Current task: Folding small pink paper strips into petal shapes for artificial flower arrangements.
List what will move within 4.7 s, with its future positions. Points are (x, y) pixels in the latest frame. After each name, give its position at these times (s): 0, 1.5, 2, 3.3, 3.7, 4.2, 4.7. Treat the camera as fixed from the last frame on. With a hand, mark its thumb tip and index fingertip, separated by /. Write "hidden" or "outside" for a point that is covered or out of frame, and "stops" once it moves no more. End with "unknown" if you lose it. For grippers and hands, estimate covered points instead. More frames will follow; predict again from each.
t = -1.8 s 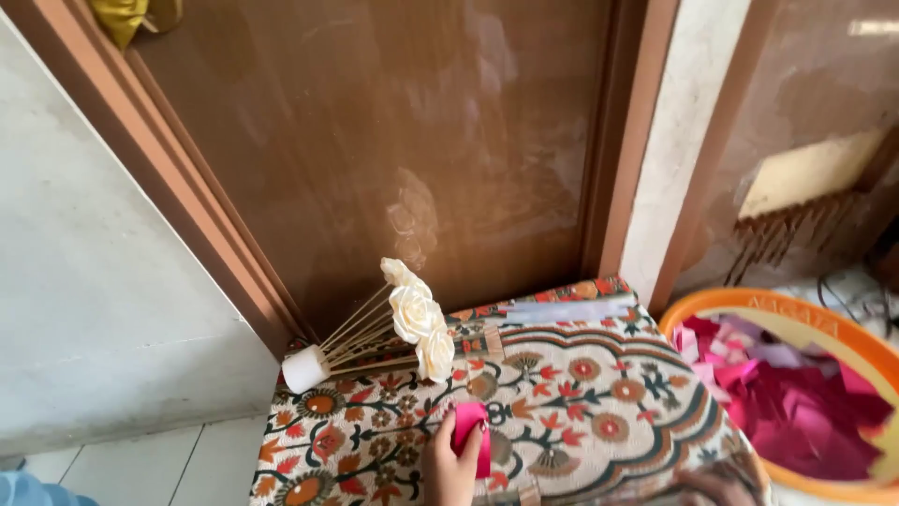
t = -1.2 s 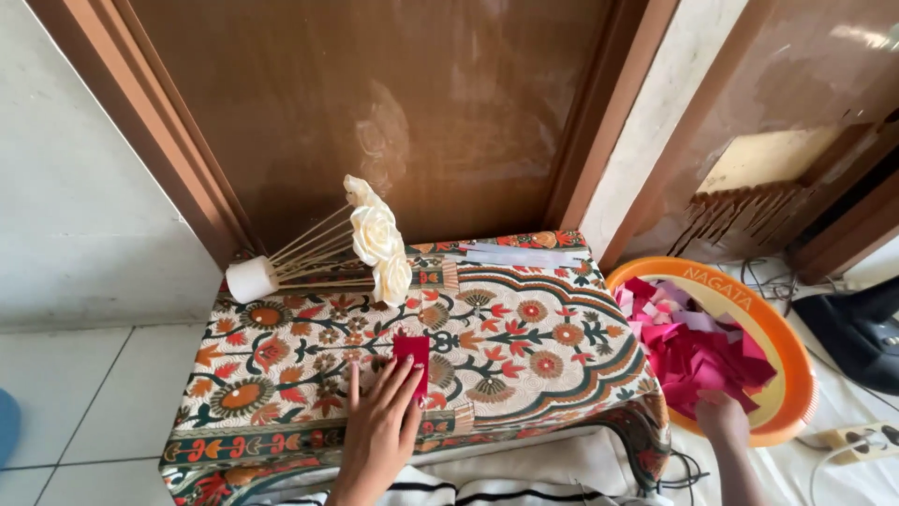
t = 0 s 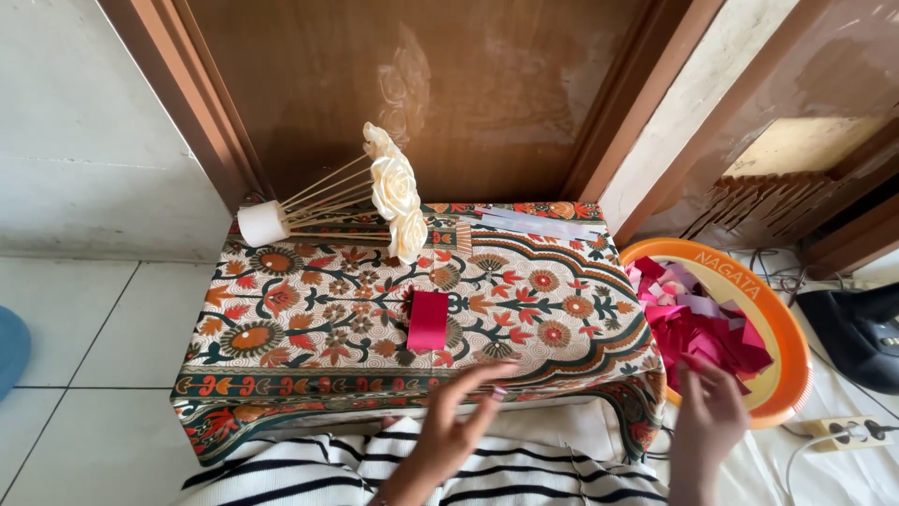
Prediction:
magenta ribbon piece: (680, 351) (429, 310) (429, 310) hidden hidden hidden hidden
left hand: (496, 401)/(514, 370) (445, 348)/(435, 306) (437, 350)/(431, 311) (426, 312)/(417, 302) (435, 301)/(417, 271) (443, 345)/(435, 298) (444, 344)/(437, 300)
right hand: (685, 369)/(691, 360) (696, 373)/(699, 372) (699, 376)/(711, 380) (568, 415)/(576, 389) (723, 398)/(722, 389) (695, 357)/(700, 365) (714, 358)/(712, 355)

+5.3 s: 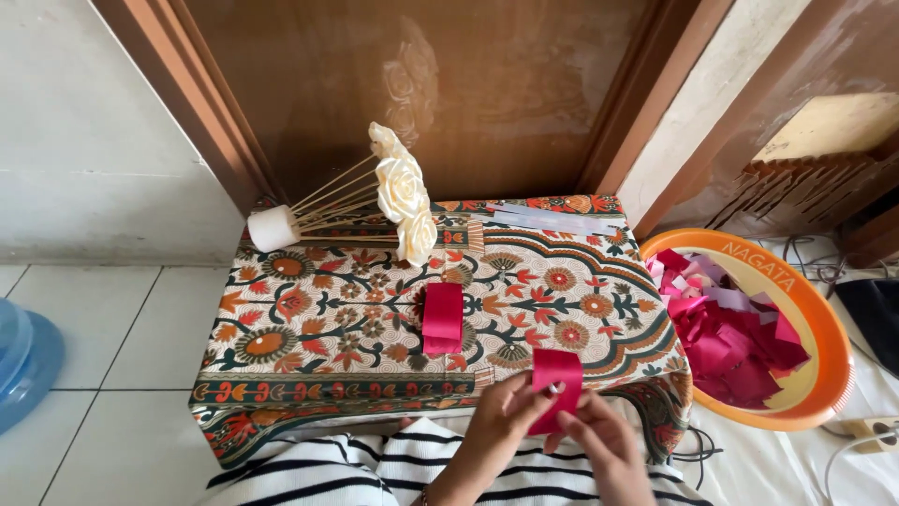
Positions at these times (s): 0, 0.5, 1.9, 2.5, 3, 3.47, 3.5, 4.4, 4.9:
magenta ribbon piece: (555, 387) (442, 314) (445, 308) (445, 308) hidden hidden hidden hidden hidden
magenta ribbon piece: hidden hidden (714, 363) (549, 348) (437, 312) (462, 297) stops
magenta ribbon piece: hidden hidden hidden hidden hidden hidden hidden (761, 351) (541, 377)
left hand: (555, 396)/(569, 392) (445, 313)/(424, 278) (461, 358)/(452, 308) (466, 360)/(484, 324) (437, 304)/(423, 280) (462, 338)/(458, 297) (464, 341)/(460, 298) (467, 349)/(467, 314) (529, 376)/(537, 363)
right hand: (565, 420)/(553, 407) (623, 413)/(608, 415) (728, 370)/(730, 369) (569, 357)/(563, 341) (607, 372)/(601, 350) (748, 367)/(752, 362) (744, 364)/(748, 361) (757, 353)/(750, 361) (544, 431)/(535, 437)

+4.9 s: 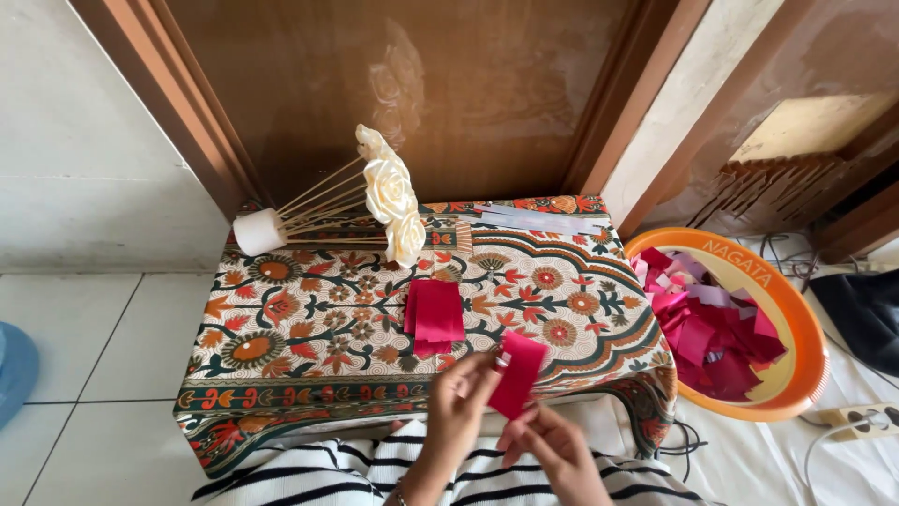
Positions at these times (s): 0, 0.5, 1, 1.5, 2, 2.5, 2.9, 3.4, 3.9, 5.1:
magenta ribbon piece: (515, 374) (410, 302) (418, 297) (418, 297) (418, 297) (418, 297) (418, 297) (418, 297) (418, 297) hidden
magenta ribbon piece: hidden hidden hidden hidden hidden hidden hidden (558, 326) (477, 324) (407, 297)
magenta ribbon piece: hidden hidden hidden hidden hidden hidden hidden (566, 344) (515, 389) (486, 343)
left hand: (501, 373)/(509, 360) (403, 312)/(389, 270) (435, 341)/(429, 311) (428, 348)/(425, 316) (426, 347)/(424, 316) (427, 346)/(426, 315) (428, 348)/(427, 317) (496, 367)/(510, 339) (494, 350)/(493, 339) (437, 324)/(429, 293)
right hand: (519, 427)/(511, 433) (626, 411)/(610, 411) (683, 348)/(689, 343) (656, 351)/(666, 354) (645, 352)/(659, 345) (692, 333)/(699, 331) (694, 339)/(700, 338) (587, 356)/(588, 342) (533, 398)/(531, 381) (503, 355)/(504, 346)

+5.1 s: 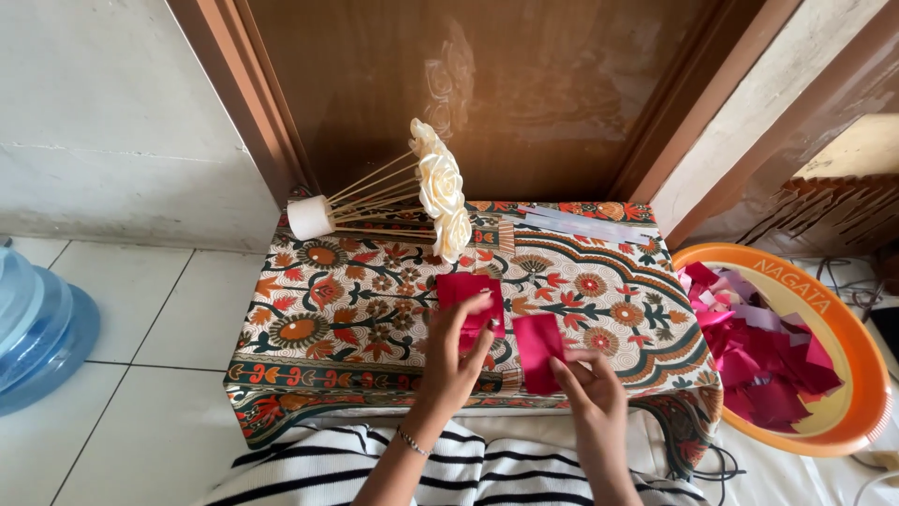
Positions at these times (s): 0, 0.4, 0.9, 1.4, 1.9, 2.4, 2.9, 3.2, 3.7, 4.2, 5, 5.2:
magenta ribbon piece: (539, 353) (474, 300) (483, 301) (484, 301) (484, 301) (484, 301) (484, 301) hidden hidden hidden hidden hidden
magenta ribbon piece: hidden hidden hidden hidden hidden (780, 365) (545, 340) (485, 301) stops
magenta ribbon piece: hidden hidden hidden hidden hidden hidden hidden hidden hidden hidden (749, 378) (592, 391)
left hand: (495, 328)/(489, 296) (478, 302)/(466, 261) (483, 329)/(466, 288) (483, 339)/(489, 302) (477, 330)/(480, 304) (491, 336)/(492, 313) (540, 351)/(543, 350) (485, 301)/(468, 270) (489, 334)/(481, 294) (494, 336)/(489, 295) (552, 382)/(573, 366) (583, 391)/(596, 371)
right hand: (557, 367)/(558, 358) (478, 334)/(489, 323) (498, 333)/(505, 297) (756, 385)/(760, 368) (717, 379)/(730, 379) (778, 387)/(764, 376) (575, 423)/(553, 414) (614, 427)/(594, 415) (759, 385)/(751, 373) (708, 375)/(722, 376) (742, 413)/(760, 409) (585, 437)/(593, 421)

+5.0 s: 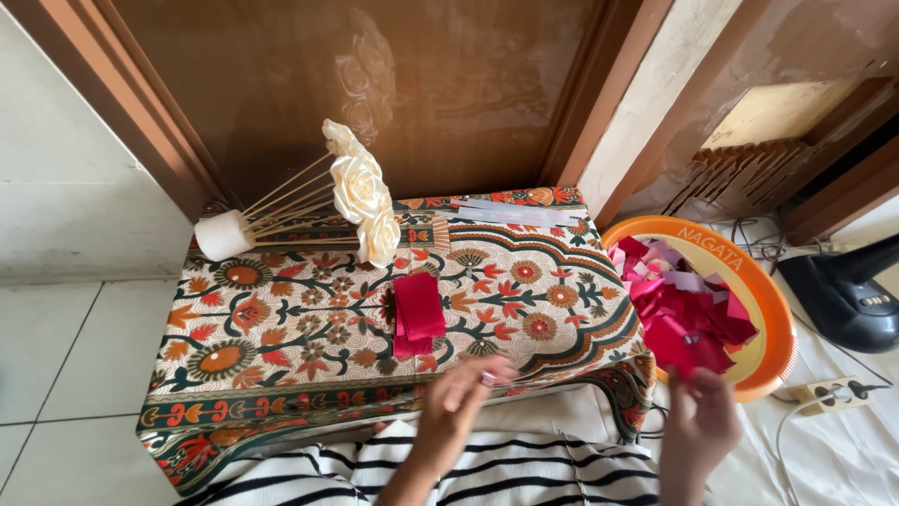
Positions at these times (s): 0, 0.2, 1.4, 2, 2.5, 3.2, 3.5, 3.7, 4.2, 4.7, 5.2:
magenta ribbon piece: (671, 347) (531, 384) (416, 295) (416, 295) (416, 295) hidden hidden hidden hidden hidden hidden
magenta ribbon piece: hidden hidden hidden (670, 329) (627, 334) (411, 303) (414, 300) stops
magenta ribbon piece: hidden hidden hidden hidden hidden hidden hidden hidden hidden (682, 328) (501, 371)
left hand: (489, 384)/(509, 364) (520, 388)/(534, 363) (436, 333)/(426, 304) (432, 333)/(425, 301) (460, 345)/(462, 323) (409, 301)/(387, 265) (411, 303)/(410, 291) (426, 330)/(419, 308) (427, 326)/(418, 303) (431, 329)/(427, 307) (501, 390)/(510, 373)
right hand: (669, 381)/(683, 375) (530, 430)/(535, 413) (664, 335)/(670, 337) (681, 332)/(688, 332) (639, 348)/(647, 330) (514, 398)/(514, 367) (613, 386)/(611, 361) (675, 366)/(672, 352) (632, 350)/(658, 335) (688, 345)/(697, 340) (500, 434)/(506, 402)

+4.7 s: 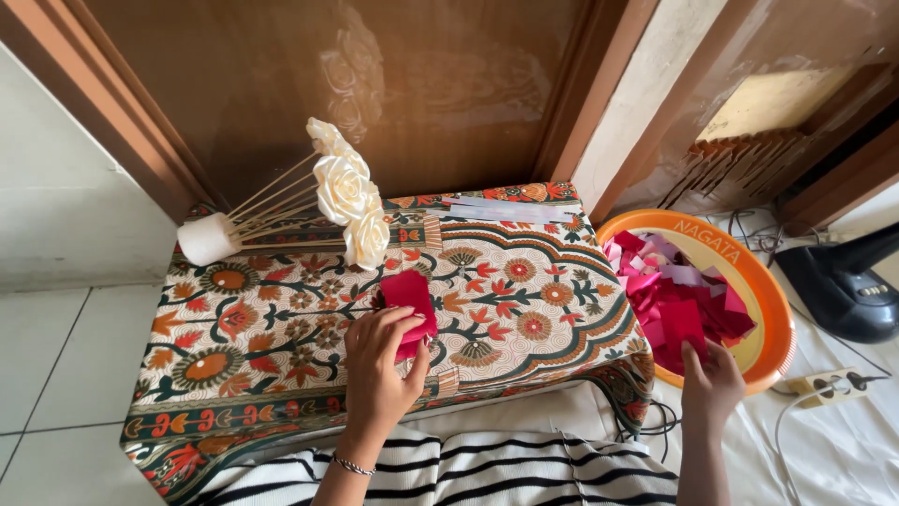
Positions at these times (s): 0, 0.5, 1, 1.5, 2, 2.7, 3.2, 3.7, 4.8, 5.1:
magenta ribbon piece: (683, 330) (498, 384) (413, 310) (408, 299) (408, 299) (408, 299) (408, 299) hidden hidden hidden
magenta ribbon piece: hidden hidden hidden hidden hidden (641, 347) (422, 331) (410, 304) (407, 295) (407, 295)
left hand: (424, 342)/(420, 319) (498, 406)/(506, 387) (406, 316)/(392, 271) (412, 338)/(419, 307) (422, 338)/(419, 311) (471, 382)/(481, 360) (432, 329)/(433, 318) (412, 298)/(391, 281) (422, 341)/(413, 309) (422, 342)/(414, 305)
right hand: (689, 348)/(698, 342) (497, 449)/(503, 416) (563, 439)/(566, 420) (675, 337)/(675, 328) (657, 334)/(656, 338) (647, 379)/(658, 371) (503, 435)/(510, 416) (627, 384)/(635, 368) (651, 321)/(649, 329) (675, 326)/(680, 326)

